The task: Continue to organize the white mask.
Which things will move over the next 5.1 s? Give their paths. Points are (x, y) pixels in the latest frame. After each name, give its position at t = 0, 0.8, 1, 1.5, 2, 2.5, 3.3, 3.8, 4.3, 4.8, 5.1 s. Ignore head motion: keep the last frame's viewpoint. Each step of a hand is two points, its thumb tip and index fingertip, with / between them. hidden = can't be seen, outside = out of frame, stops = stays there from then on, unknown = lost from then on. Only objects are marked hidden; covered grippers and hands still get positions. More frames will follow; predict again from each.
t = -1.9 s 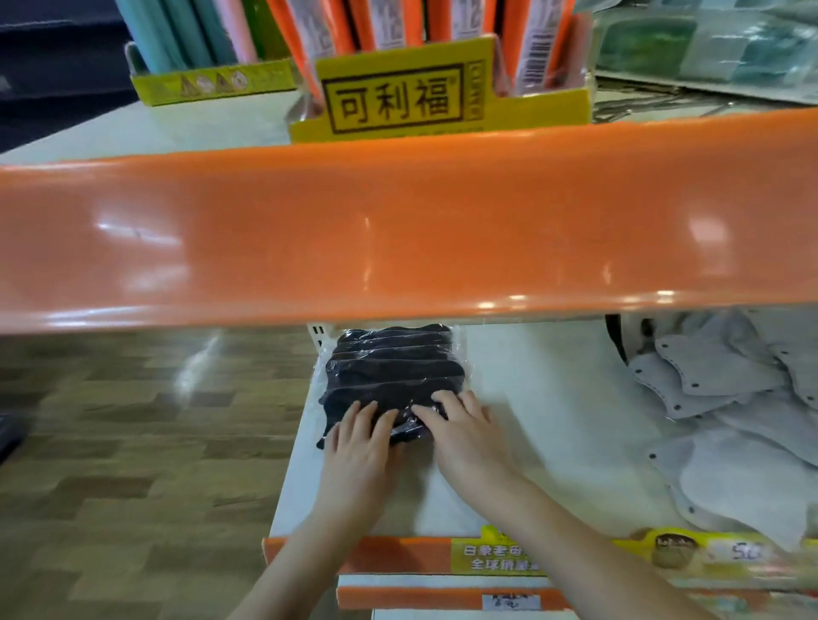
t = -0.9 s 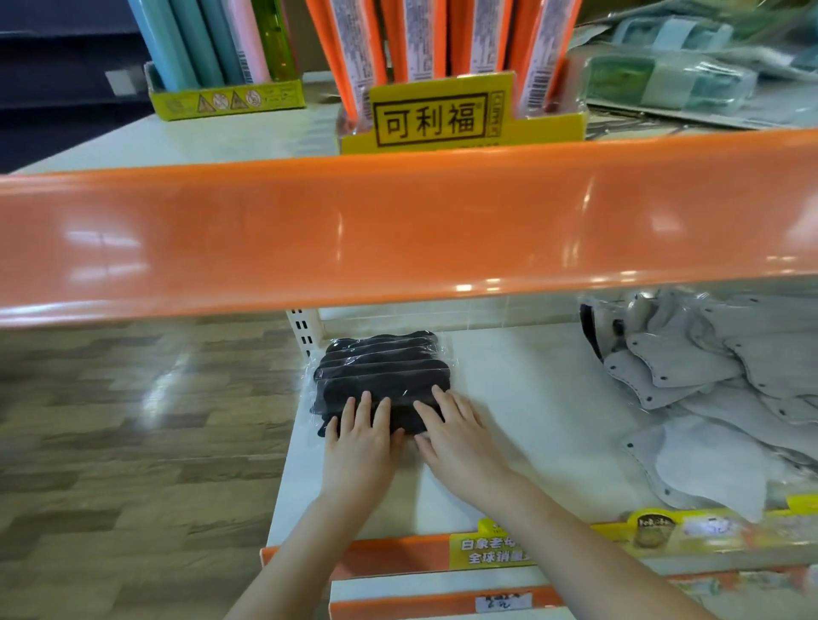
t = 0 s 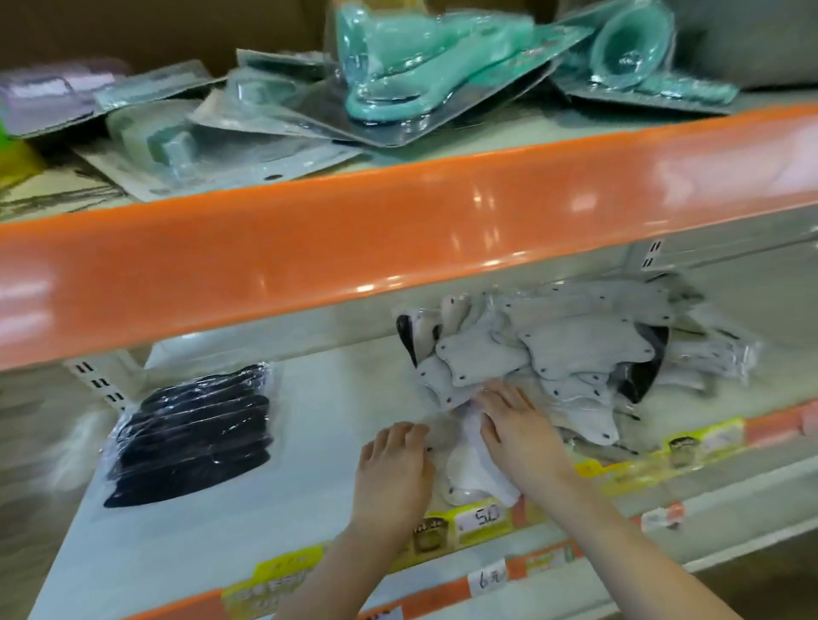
black mask in clear wrapper: hidden (456, 395) (466, 371) (455, 376) (395, 391) (288, 437) (214, 463) (211, 455) (200, 454) (165, 476) (165, 476)
left hand: (418, 463)/(425, 453) (460, 460)/(464, 450) (455, 450)/(459, 439) (444, 419)/(450, 416) (336, 428)/(332, 437) (224, 463)/(224, 468) (182, 507)/(178, 478) (171, 496)/(185, 485) (173, 478)/(178, 471) (207, 459)/(218, 454) (306, 440)/(310, 435)
right hand: (485, 419)/(475, 415) (480, 387)/(481, 393) (487, 371)/(484, 388) (496, 370)/(480, 365) (451, 392)/(463, 396) (345, 438)/(336, 390) (259, 507)/(232, 469) (244, 469)/(236, 433) (212, 497)/(196, 474) (238, 447)/(227, 430) (339, 414)/(329, 406)

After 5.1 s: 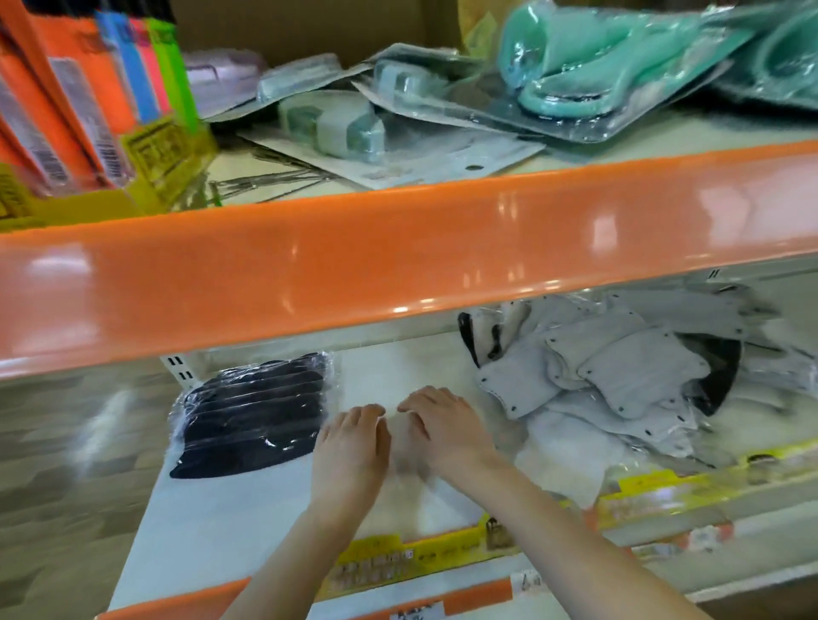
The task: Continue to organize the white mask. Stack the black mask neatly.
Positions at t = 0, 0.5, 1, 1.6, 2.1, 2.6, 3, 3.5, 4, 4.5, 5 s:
black mask in clear wrapper: hidden hidden hidden hidden (507, 357) (421, 389) (344, 435) (264, 437) (263, 438) (266, 438) (259, 444)
white mask in clear wrapper: (643, 371) (643, 371) (637, 366) (610, 360) (602, 348) stops
left hand: (377, 429)/(379, 425) (504, 425)/(502, 415) (547, 434)/(542, 417) (574, 418)/(556, 370) (484, 345)/(496, 339) (363, 403)/(362, 383) (284, 455)/(295, 445) (189, 467)/(195, 442) (204, 450)/(191, 426) (193, 404)/(194, 390) (199, 396)/(199, 383)
right hand: (411, 406)/(397, 398) (556, 398)/(539, 390) (575, 422)/(593, 383) (593, 413)/(569, 405) (572, 370)/(564, 357) (506, 385)/(508, 391) (404, 404)/(409, 389) (329, 450)/(310, 436) (293, 457)/(288, 427) (294, 447)/(291, 416) (287, 451)/(283, 425)

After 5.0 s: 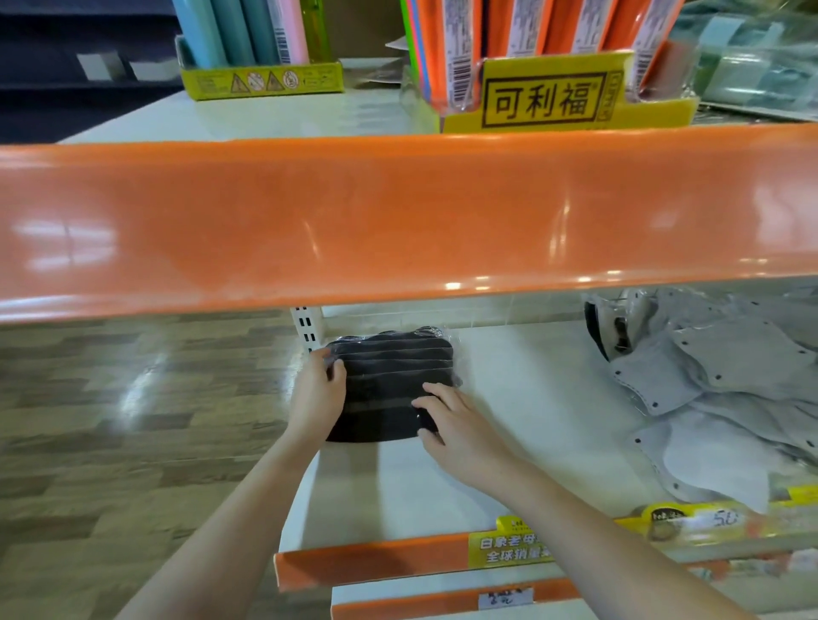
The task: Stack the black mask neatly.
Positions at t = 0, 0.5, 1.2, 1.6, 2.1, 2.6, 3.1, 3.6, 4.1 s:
black mask in clear wrapper: (381, 412) (404, 402) (370, 405) stops
left hand: (338, 358)/(330, 346) (403, 394)/(396, 364) (426, 415)/(431, 391) (573, 396)/(573, 378) (686, 386)/(677, 375) (719, 420)/(697, 398) (709, 412)/(695, 376) (706, 367)/(723, 374) (683, 399)/(693, 398)
right hand: (423, 421)/(414, 396) (417, 417)/(418, 385) (480, 396)/(462, 394) (600, 400)/(585, 406) (734, 391)/(710, 391) (724, 404)/(733, 364) (775, 399)/(757, 408) (814, 377)/(799, 377) outside/(804, 362)

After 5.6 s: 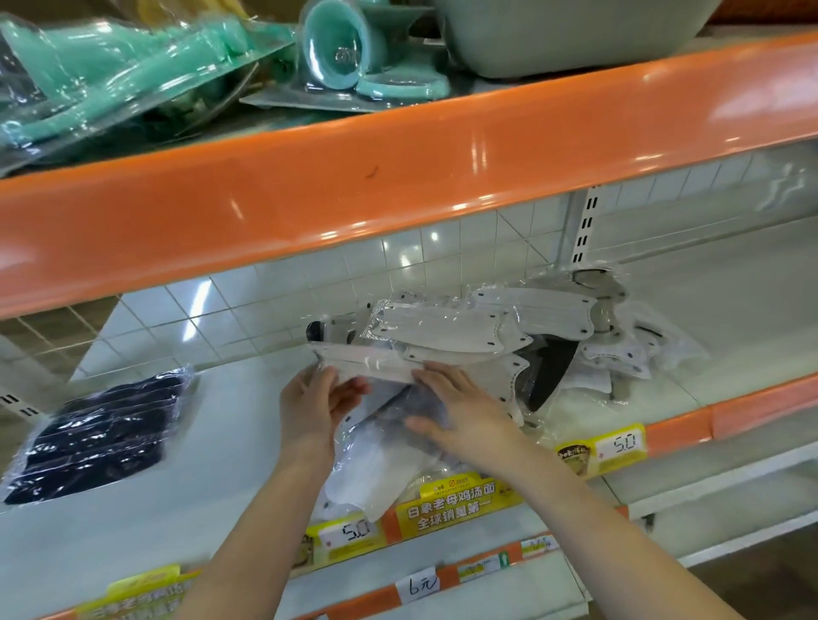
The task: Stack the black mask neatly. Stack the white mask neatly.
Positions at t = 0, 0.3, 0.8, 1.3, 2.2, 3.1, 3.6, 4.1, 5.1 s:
black mask in clear wrapper: (412, 407) (399, 340) (381, 394) (273, 428) (95, 459) (96, 469) (71, 485) stops
white mask in clear wrapper: (367, 362) (363, 383) (363, 383) (363, 383) (363, 383) (363, 383) (363, 383) (363, 383) (360, 375)
left hand: (334, 369)/(346, 369) (303, 348)/(318, 348) (325, 391)/(320, 384) (219, 442)/(218, 428) (20, 492)/(39, 458) (30, 502)/(50, 489) (171, 461)/(193, 450) (325, 415)/(336, 400) (324, 427)/(337, 422)
right hand: (406, 416)/(413, 371) (448, 366)/(445, 367) (445, 376)/(440, 361) (347, 445)/(320, 424) (149, 469)/(113, 439) (83, 494)/(122, 464) (232, 439)/(227, 429) (349, 440)/(374, 396) (381, 411)/(376, 408)

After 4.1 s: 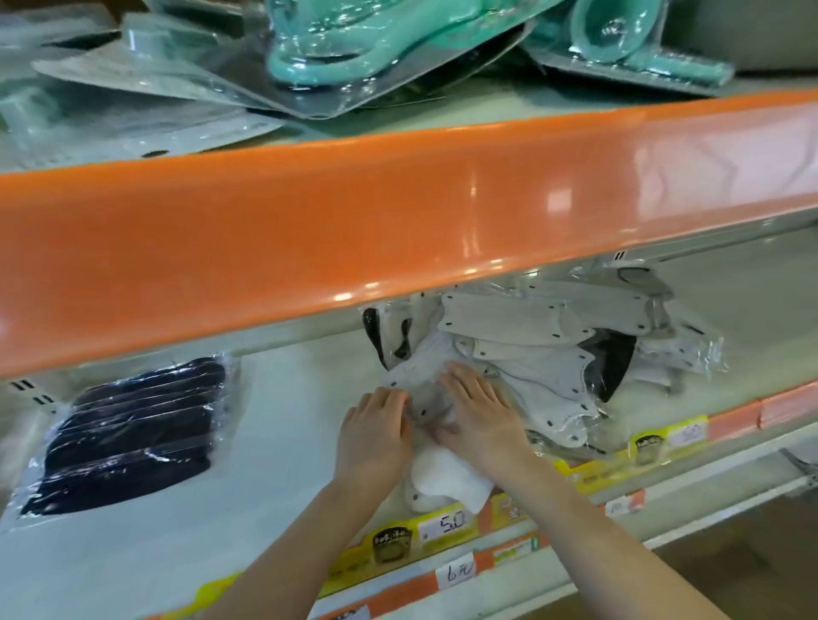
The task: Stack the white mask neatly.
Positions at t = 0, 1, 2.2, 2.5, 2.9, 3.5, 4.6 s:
black mask in clear wrapper: hidden (433, 408) (402, 357) (344, 386) (192, 458) (125, 461) (135, 475)
white mask in clear wrapper: (428, 371) (431, 365) hidden hidden (446, 346) stops
left hand: (402, 405)/(408, 390) (407, 418)/(417, 413) (353, 379)/(351, 353) (331, 383)/(330, 410) (162, 472)/(168, 463) (10, 505)/outside (130, 495)/(130, 471)
right hand: (426, 431)/(441, 387) (460, 401)/(448, 398) (450, 324)/(458, 310) (360, 355)/(361, 339) (242, 496)/(229, 443) (215, 475)/(174, 450) (149, 497)/(162, 481)

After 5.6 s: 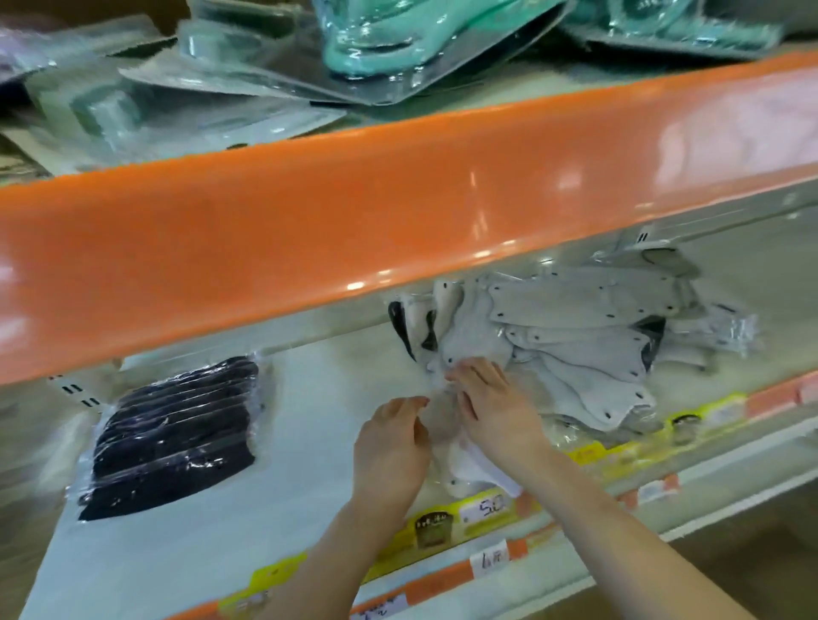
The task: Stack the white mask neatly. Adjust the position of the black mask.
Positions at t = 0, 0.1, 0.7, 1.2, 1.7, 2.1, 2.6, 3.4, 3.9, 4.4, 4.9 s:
black mask in clear wrapper: hidden hidden hidden (473, 376) (435, 343) (379, 403) (272, 485) (140, 476) (165, 469) (169, 476) (169, 481)
white mask in clear wrapper: (473, 330) (473, 330) (460, 342) (460, 330) (462, 339) (465, 347) stops
left hand: (411, 417)/(424, 394) (434, 420)/(443, 397) (465, 426)/(466, 417) (454, 417)/(456, 410) (392, 374)/(399, 374) (328, 439)/(330, 428) (230, 503)/(249, 486) (57, 510)/(95, 469) (104, 530)/(145, 498) (110, 558)/(145, 524) (110, 570)/(136, 515)
right hand: (461, 392)/(449, 385) (477, 391)/(467, 374) (488, 403)/(480, 385) (497, 362)/(474, 362) (509, 350)/(501, 356) (465, 388)/(463, 380) (335, 491)/(312, 451) (195, 441)/(181, 436) (220, 489)/(200, 456) (243, 517)/(205, 492) (210, 516)/(204, 492)

